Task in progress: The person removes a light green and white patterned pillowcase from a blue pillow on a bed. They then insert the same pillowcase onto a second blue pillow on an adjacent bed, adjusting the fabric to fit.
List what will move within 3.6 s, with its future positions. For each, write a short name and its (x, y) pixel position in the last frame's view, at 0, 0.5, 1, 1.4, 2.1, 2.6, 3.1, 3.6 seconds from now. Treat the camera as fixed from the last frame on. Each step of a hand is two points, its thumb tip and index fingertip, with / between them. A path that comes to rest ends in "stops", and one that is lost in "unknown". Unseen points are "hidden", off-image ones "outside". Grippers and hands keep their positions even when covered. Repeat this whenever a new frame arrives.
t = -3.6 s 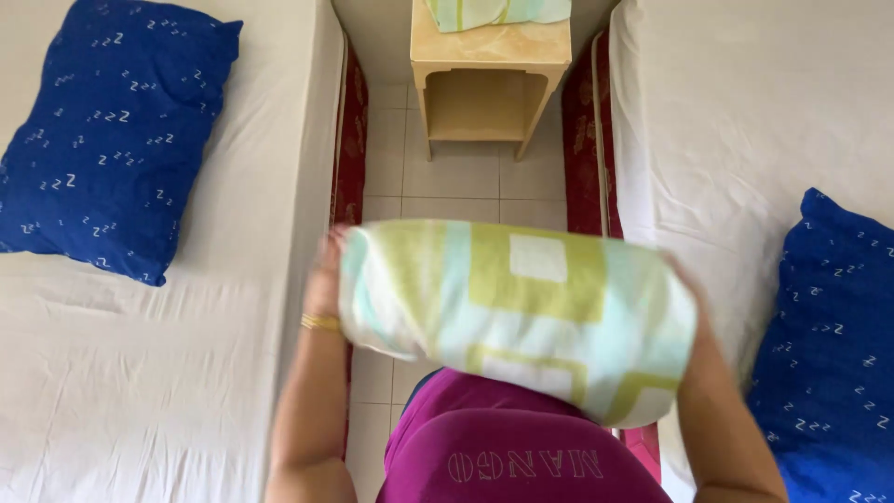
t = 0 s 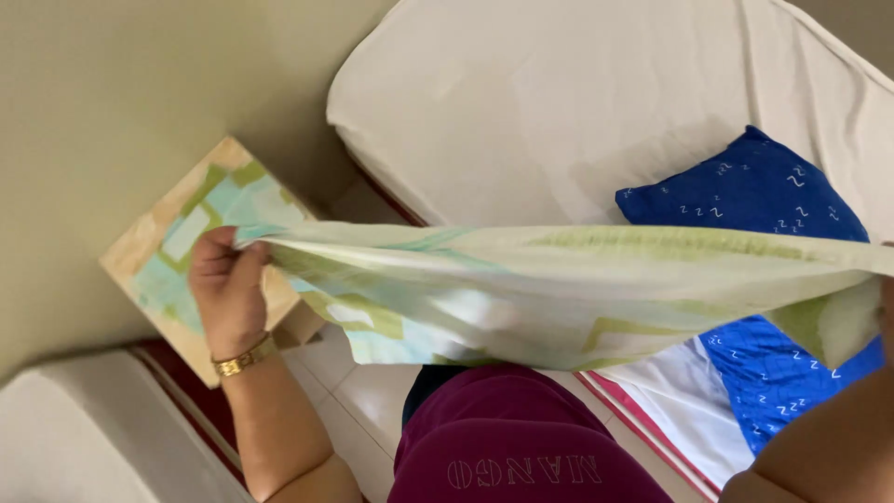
light green and white patterned pillowcase: (559, 291) (554, 265) (650, 219) (582, 263) (584, 234) (581, 245) (630, 135) (656, 156)
left hand: (265, 248)/(248, 229) (329, 183)/(332, 155) (366, 111)/(358, 94) (380, 189)/(375, 179) (507, 133)/(494, 104) (564, 293)/(558, 297) (555, 151)/(554, 147) (571, 154)/(564, 131)

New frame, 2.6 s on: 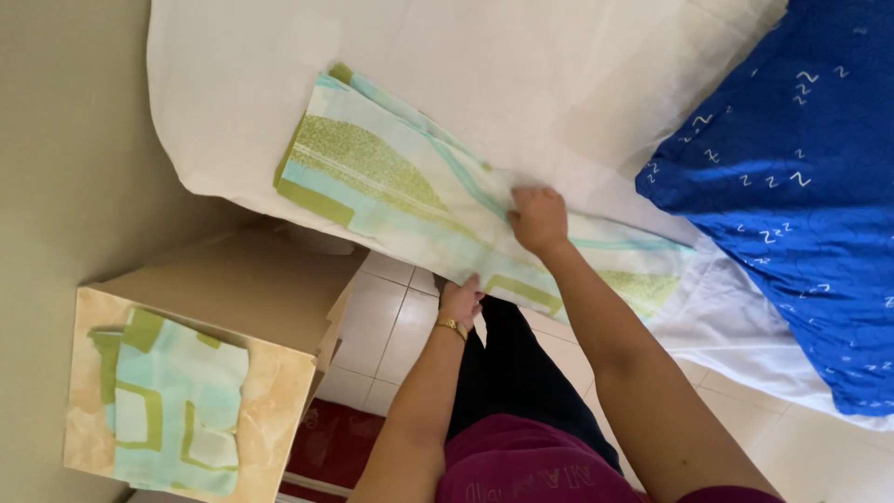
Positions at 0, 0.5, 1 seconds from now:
light green and white patterned pillowcase: (468, 217) (409, 169) (437, 241)
left hand: (475, 276)/(473, 277) (327, 230)/(324, 223) (323, 283)/(288, 265)
right hand: (512, 216)/(518, 197) (480, 138)/(497, 93) (561, 232)/(555, 219)

